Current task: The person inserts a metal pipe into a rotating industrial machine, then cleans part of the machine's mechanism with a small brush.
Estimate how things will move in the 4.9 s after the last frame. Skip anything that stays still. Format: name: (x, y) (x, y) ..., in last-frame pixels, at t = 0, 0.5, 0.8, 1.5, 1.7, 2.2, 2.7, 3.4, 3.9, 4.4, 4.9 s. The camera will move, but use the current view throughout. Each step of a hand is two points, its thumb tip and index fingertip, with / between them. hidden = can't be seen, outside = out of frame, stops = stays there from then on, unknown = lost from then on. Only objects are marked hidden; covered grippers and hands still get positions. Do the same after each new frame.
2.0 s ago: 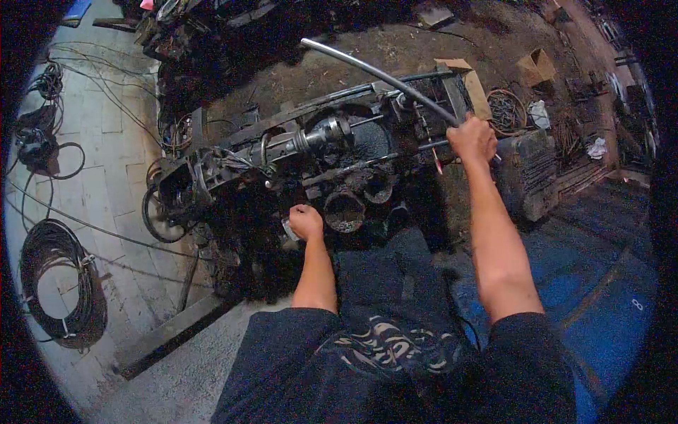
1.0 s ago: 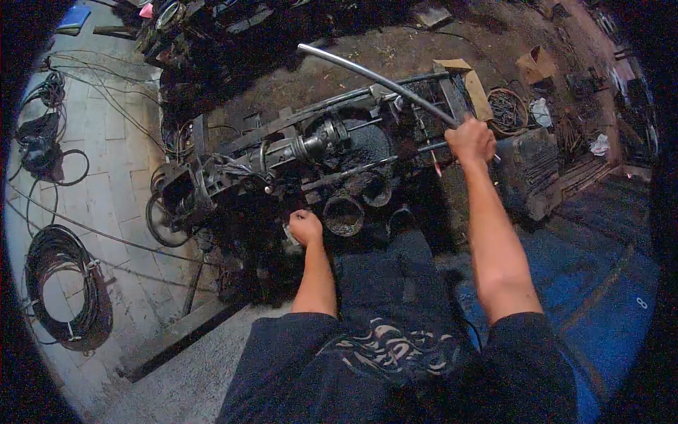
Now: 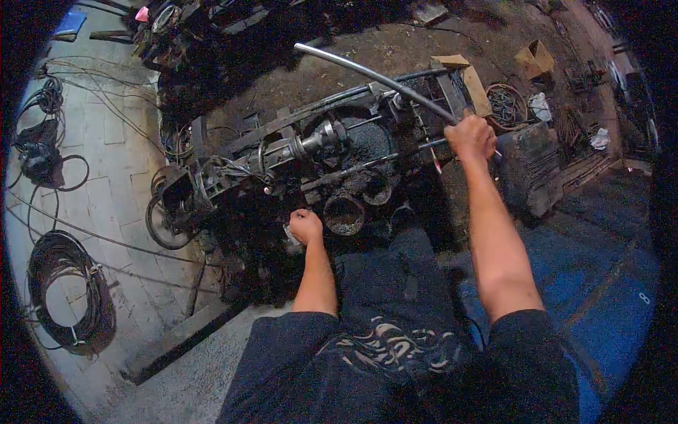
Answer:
long steel clamp handle bar: (397, 86) (399, 87) (399, 86) (400, 83) (401, 85) (402, 84) (402, 83) (405, 83) (406, 84) (414, 89) (419, 84)

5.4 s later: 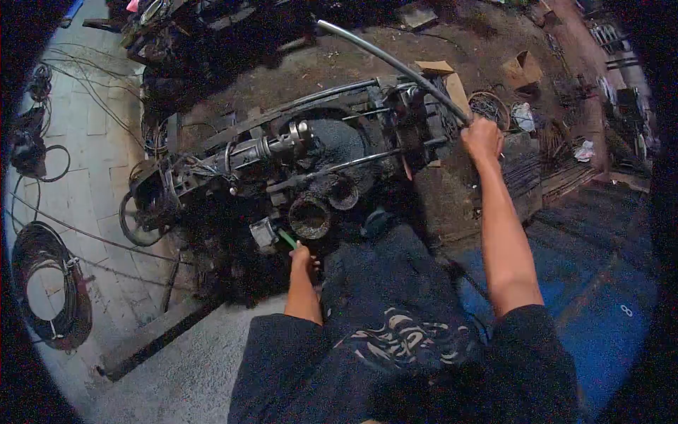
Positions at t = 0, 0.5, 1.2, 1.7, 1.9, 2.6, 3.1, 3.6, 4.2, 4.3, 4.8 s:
long steel clamp handle bar: (411, 72) (425, 71) (448, 84) (444, 83) (427, 85) (410, 91) stops
thin metal rod: (388, 109) (388, 109) (388, 109) (388, 109) (388, 109) (441, 100) hidden hidden hidden hidden hidden
thin metal rod: hidden hidden hidden hidden hidden hidden hidden (485, 88) (471, 89) (468, 89) (439, 95)
left hand: (307, 247)/(298, 247) (337, 50)/(326, 43) (445, 167)/(426, 175) (507, 222)/(491, 212) (495, 213)/(480, 203) (461, 197)/(444, 187) (453, 198)/(437, 193) (381, 135)/(383, 141) (391, 109)/(387, 113) (390, 109)/(384, 115) (363, 109)/(361, 115)
right hand: (466, 129)/(473, 123) (486, 131)/(491, 127) (502, 62)/(501, 38) (464, 97)/(462, 69) (459, 87)/(452, 73) (443, 106)/(440, 88) (502, 114)/(498, 114) (453, 92)/(448, 94) (429, 97)/(426, 101) (424, 99)/(421, 106) (462, 107)/(457, 109)

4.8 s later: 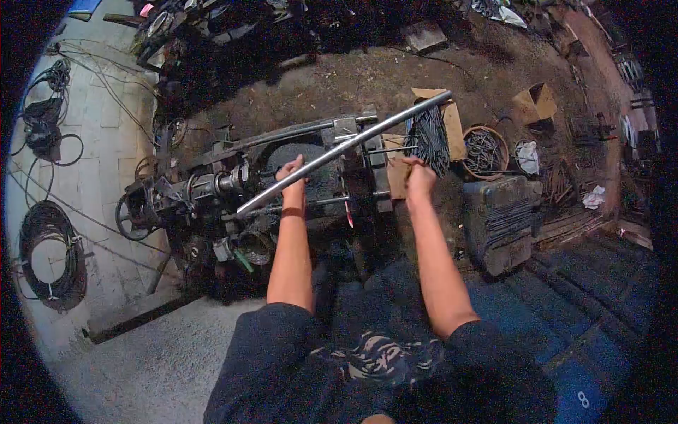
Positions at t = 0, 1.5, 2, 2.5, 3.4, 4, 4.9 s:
long steel clamp handle bar: (345, 146) (341, 156) (323, 161) (337, 141) (331, 139) (343, 127) (343, 127)
thin metal rod: (362, 154) (346, 152) stops
small pink brush: (349, 214) (349, 214) (349, 214) (349, 214) (349, 214) (345, 214) (261, 260)
left hand: (303, 156)/(303, 161) (275, 193)/(284, 189) (264, 200)/(275, 195) (221, 151)/(230, 152) (239, 143)/(251, 138) (272, 277)/(277, 273) (232, 251)/(253, 248)
right hand: (412, 159)/(406, 161) (410, 263)/(419, 268) (449, 182)/(444, 178) (422, 143)/(424, 136) (417, 196)/(426, 180) (340, 222)/(347, 218) (265, 270)/(271, 270)

